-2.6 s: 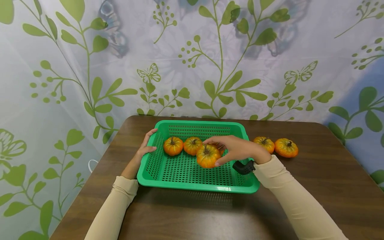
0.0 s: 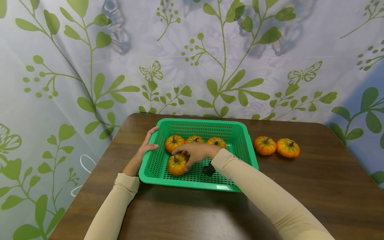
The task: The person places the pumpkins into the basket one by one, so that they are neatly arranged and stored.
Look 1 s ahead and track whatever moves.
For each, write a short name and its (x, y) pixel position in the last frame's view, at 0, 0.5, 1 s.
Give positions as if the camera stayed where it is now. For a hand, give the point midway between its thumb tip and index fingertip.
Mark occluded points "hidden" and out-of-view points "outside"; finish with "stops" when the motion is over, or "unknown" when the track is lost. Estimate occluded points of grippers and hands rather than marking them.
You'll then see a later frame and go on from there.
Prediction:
small orange pumpkin: (178, 164) (172, 163) (170, 162)

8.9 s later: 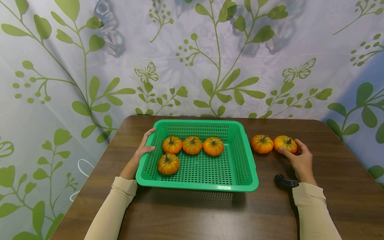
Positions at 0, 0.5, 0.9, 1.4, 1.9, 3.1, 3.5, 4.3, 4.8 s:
small orange pumpkin: (285, 145) (286, 141) (285, 138) (283, 134) (280, 132) (269, 131) (264, 132) (250, 139) (240, 143)
right hand: (293, 143) (294, 140) (293, 136) (291, 133) (287, 131) (275, 130) (270, 131) (256, 139) (246, 144)

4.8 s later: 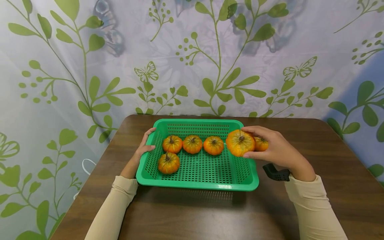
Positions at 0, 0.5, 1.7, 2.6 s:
small orange pumpkin: (241, 143) (231, 147) (209, 158) (203, 160)
right hand: (246, 144) (236, 147) (213, 157) (206, 158)

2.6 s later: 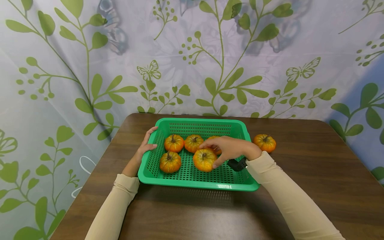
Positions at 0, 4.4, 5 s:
small orange pumpkin: (205, 159) (193, 162) (193, 162)
right hand: (208, 158) (221, 133) (239, 127)

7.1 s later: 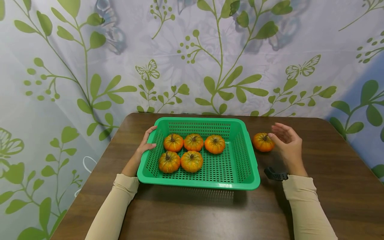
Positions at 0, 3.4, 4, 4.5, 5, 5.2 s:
small orange pumpkin: (263, 142) (264, 133) (260, 132) (254, 135) (248, 140) (244, 143)
right hand: (275, 129) (274, 132) (270, 132) (264, 134) (258, 139) (253, 143)

